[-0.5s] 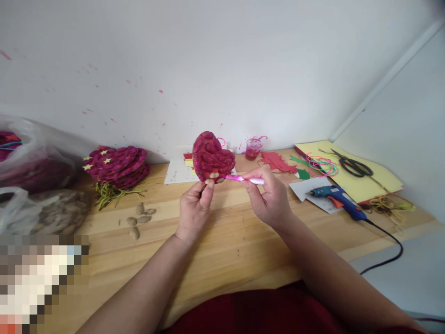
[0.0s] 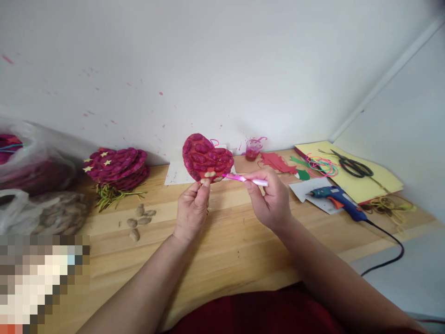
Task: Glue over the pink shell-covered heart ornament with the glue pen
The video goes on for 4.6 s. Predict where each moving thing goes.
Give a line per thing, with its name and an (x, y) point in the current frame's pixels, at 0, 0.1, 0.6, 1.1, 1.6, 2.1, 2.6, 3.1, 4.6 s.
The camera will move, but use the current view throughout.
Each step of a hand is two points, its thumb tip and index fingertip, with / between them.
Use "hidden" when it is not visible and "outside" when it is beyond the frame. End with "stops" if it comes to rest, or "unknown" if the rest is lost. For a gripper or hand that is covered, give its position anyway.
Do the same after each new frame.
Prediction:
pink shell-covered heart ornament: (206, 160) (207, 159) (206, 158) (207, 164) (206, 165) (204, 165) (198, 165) (196, 166) (199, 169)
pink and white glue pen: (245, 180) (240, 182) (246, 179) (245, 178) (241, 181) (238, 185) (232, 188) (232, 188) (240, 181)
left hand: (210, 181)/(203, 198) (210, 181)/(203, 198) (211, 180)/(203, 199) (208, 178)/(202, 188) (204, 177)/(199, 190) (205, 175)/(199, 189) (210, 178)/(203, 197) (207, 177)/(202, 191) (205, 179)/(200, 193)
right hand: (247, 182)/(245, 180) (245, 183)/(244, 180) (248, 179)/(247, 178) (247, 180)/(248, 176) (243, 184)/(245, 183) (240, 188)/(241, 186) (234, 190)/(233, 188) (234, 190)/(235, 189) (241, 185)/(242, 183)

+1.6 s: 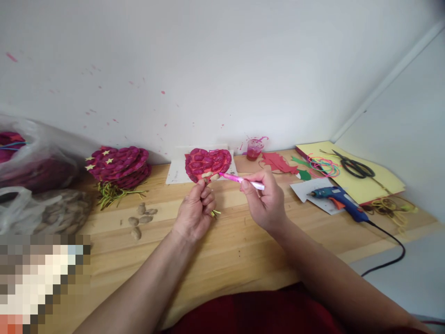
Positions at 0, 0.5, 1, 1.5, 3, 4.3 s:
pink shell-covered heart ornament: (208, 164) (206, 164) (200, 164) (199, 165) (201, 168) (205, 171)
pink and white glue pen: (243, 181) (240, 185) (234, 187) (234, 187) (242, 180) (236, 186)
right hand: (245, 184)/(247, 182) (242, 187)/(243, 186) (236, 190)/(235, 188) (236, 189)/(237, 188) (242, 184)/(244, 182) (239, 187)/(240, 186)

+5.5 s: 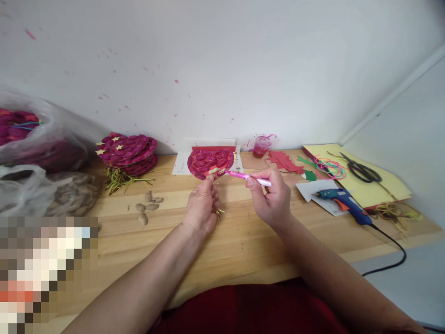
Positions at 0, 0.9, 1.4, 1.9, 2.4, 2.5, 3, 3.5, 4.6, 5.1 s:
pink shell-covered heart ornament: (210, 162) (211, 158) (211, 159) (209, 158) (212, 153) (211, 154) (213, 152) (213, 153) (218, 151) (219, 151)
left hand: (216, 173)/(211, 185) (220, 171)/(210, 192) (220, 173)/(210, 192) (219, 173)/(210, 193) (221, 176)/(216, 192) (221, 175)/(217, 192) (222, 176)/(218, 192) (223, 176)/(219, 192) (224, 177)/(223, 189) (224, 177)/(224, 188)
right hand: (248, 181)/(250, 179) (252, 175)/(251, 173) (252, 175)/(252, 173) (250, 177)/(250, 174) (252, 174)/(252, 173) (253, 173)/(253, 173) (249, 178)/(250, 174) (251, 175)/(251, 173) stops

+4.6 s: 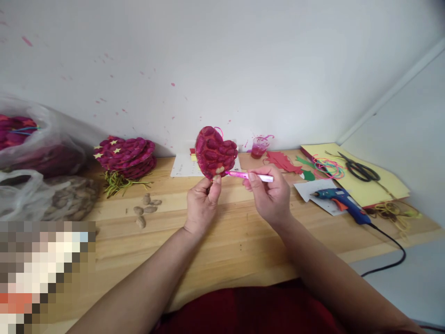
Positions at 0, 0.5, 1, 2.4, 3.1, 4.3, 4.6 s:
pink and white glue pen: (250, 176) (253, 175) (247, 177) (268, 136) (267, 163) (255, 175) (254, 176)
left hand: (221, 178)/(221, 191) (222, 179)/(222, 189) (216, 174)/(207, 193) (222, 177)/(216, 194) (216, 176)/(209, 195) (221, 178)/(217, 193) (221, 179)/(218, 193)
right hand: (251, 174)/(250, 173) (251, 175)/(251, 174) (249, 176)/(249, 174) (264, 134)/(267, 136) (271, 153)/(271, 159) (257, 173)/(256, 172) (254, 176)/(255, 173)

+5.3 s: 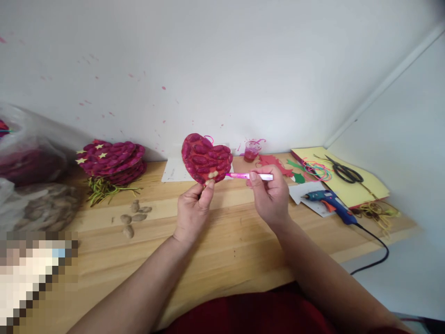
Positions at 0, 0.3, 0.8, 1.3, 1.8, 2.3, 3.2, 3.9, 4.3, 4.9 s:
pink and white glue pen: (250, 176) (250, 176) (252, 176) (250, 176) (248, 177) (248, 180) (248, 179) (243, 181) (242, 185) (242, 185)
left hand: (216, 183)/(209, 201) (213, 178)/(203, 195) (214, 178)/(203, 192) (211, 178)/(203, 191) (210, 178)/(205, 188) (212, 179)/(204, 191) (211, 179)/(207, 188) (214, 180)/(203, 200) (214, 180)/(203, 198) (209, 178)/(209, 184)
right hand: (252, 174)/(253, 174) (254, 173)/(254, 173) (254, 173)/(254, 173) (253, 174)/(252, 174) (252, 176)/(250, 176) (249, 178)/(249, 175) (249, 177)/(249, 175) (246, 182)/(246, 178) (245, 184)/(245, 181) (243, 187)/(243, 183)

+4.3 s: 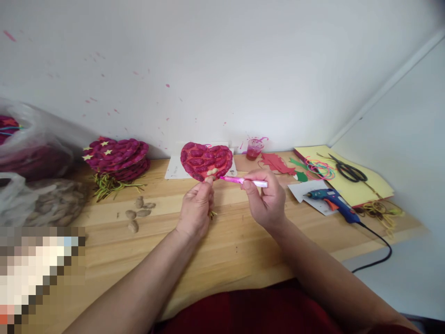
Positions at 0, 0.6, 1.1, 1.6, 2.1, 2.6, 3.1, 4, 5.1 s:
pink shell-covered heart ornament: (206, 161) (210, 164) (206, 163) (207, 157) (219, 155) (216, 156) (219, 159) (215, 159) (214, 159)
pink and white glue pen: (245, 182) (245, 182) (246, 180) (254, 177) (253, 179) (256, 175) (256, 173) (252, 173) (243, 186)
left hand: (217, 177)/(206, 195) (212, 175)/(212, 181) (213, 176)/(209, 186) (216, 178)/(207, 198) (223, 184)/(225, 191) (223, 182)/(222, 194) (224, 184)/(222, 196) (220, 181)/(216, 196) (222, 178)/(227, 175)
right hand: (248, 181)/(248, 178) (246, 184)/(245, 180) (247, 183)/(246, 179) (256, 178)/(257, 174) (253, 181)/(252, 177) (256, 178)/(256, 175) (259, 171)/(257, 171) (254, 170)/(253, 173) (248, 167)/(236, 181)

